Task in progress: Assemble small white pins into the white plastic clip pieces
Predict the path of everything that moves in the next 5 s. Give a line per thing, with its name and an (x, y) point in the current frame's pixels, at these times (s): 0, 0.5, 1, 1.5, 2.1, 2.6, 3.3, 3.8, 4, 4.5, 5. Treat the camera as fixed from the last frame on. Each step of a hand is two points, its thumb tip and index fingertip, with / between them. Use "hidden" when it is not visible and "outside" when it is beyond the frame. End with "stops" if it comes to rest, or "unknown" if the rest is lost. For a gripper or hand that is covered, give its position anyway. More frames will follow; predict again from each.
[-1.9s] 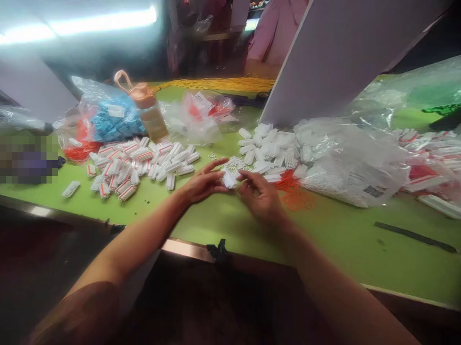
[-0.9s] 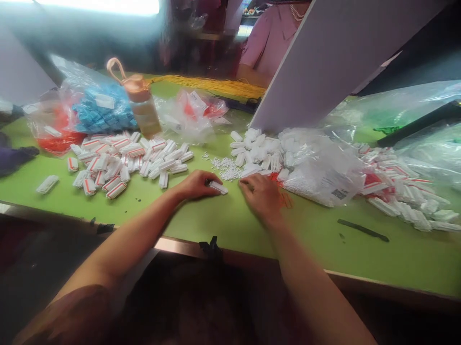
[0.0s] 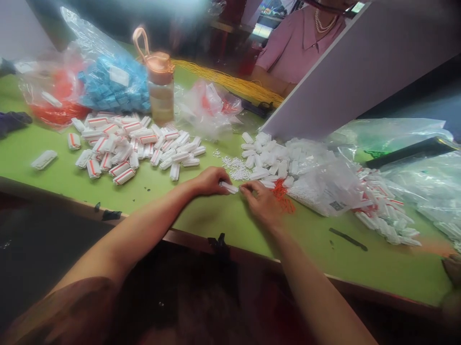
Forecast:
right hand: (241, 187)/(240, 190) (238, 186)/(237, 190) (238, 188)/(235, 189) (257, 184)/(252, 173) (250, 180)/(250, 183) (238, 185)/(238, 189) (233, 190)/(233, 191) (244, 180)/(241, 181) (243, 180)/(239, 180) (242, 184)/(244, 189) (239, 184)/(239, 188)

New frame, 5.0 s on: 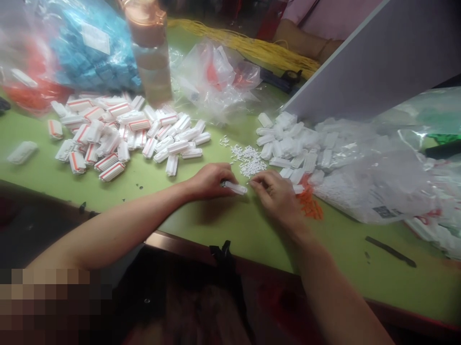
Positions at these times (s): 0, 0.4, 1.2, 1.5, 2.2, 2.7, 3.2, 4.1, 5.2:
right hand: (250, 181)/(250, 185) (244, 183)/(244, 187) (257, 178)/(253, 178) (252, 179)/(252, 181) (249, 182)/(250, 185) (241, 184)/(241, 188) (256, 180)/(249, 181) (249, 180)/(247, 182) (255, 177)/(251, 179)

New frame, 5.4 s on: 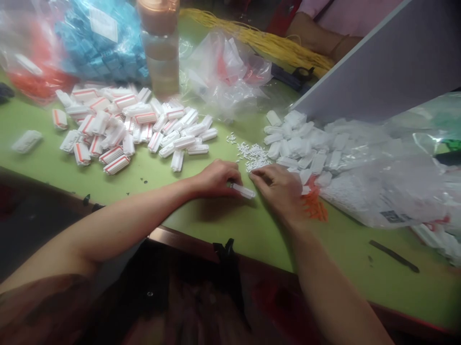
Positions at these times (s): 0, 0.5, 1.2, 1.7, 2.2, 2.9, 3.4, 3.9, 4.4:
right hand: (252, 174)/(252, 175) (260, 179)/(259, 179) (247, 185)/(247, 187) (246, 191)/(243, 191) (256, 174)/(254, 176) (260, 183)/(258, 186) (249, 187)/(246, 188) (247, 186)/(245, 187) (255, 190)/(247, 185)

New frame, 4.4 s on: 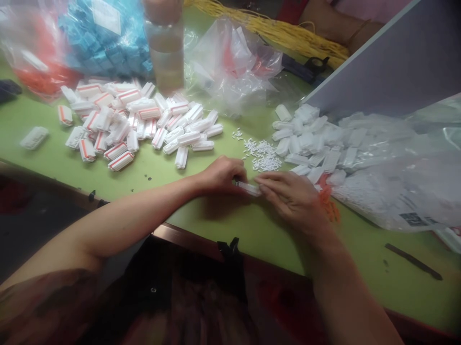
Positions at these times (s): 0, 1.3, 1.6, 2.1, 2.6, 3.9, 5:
left hand: (249, 195)/(244, 187) (248, 194)/(243, 184) (250, 194)/(241, 184) (247, 192)/(239, 183) (249, 197)/(238, 183) (247, 193)/(243, 180) (246, 187)/(239, 179)
right hand: (262, 188)/(253, 183) (259, 182)/(258, 184) (250, 183)/(250, 186) (250, 188)/(247, 189) (258, 169)/(255, 170) (249, 190)/(245, 187) (263, 180)/(264, 182)

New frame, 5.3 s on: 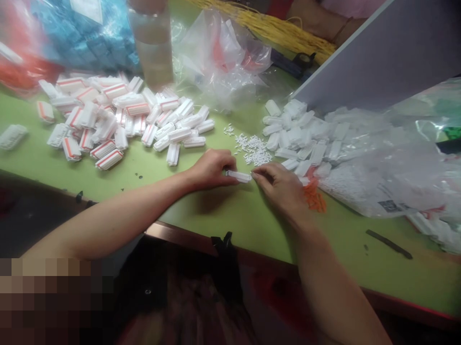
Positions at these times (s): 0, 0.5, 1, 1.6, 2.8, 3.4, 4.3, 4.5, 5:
right hand: (253, 173)/(251, 174) (254, 172)/(253, 174) (251, 176)/(250, 179) (253, 185)/(246, 182) (261, 165)/(258, 168) (256, 175)/(254, 174) (259, 173)/(258, 173) (254, 174)/(254, 175) (249, 177)/(246, 179)

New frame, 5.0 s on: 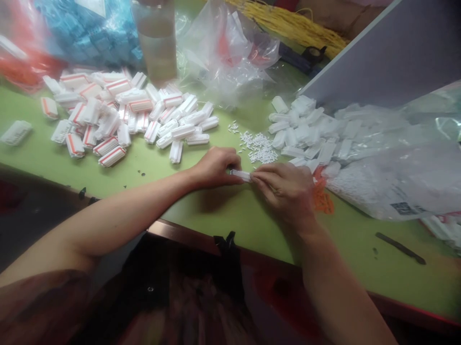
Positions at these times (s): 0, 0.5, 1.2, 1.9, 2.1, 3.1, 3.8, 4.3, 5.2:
right hand: (254, 176)/(251, 178) (254, 175)/(252, 176) (251, 179)/(250, 177) (257, 169)/(260, 171) (259, 169)/(257, 170) (254, 173)/(250, 176) (260, 179)/(250, 173) (256, 183)/(248, 179) (262, 182)/(255, 172)

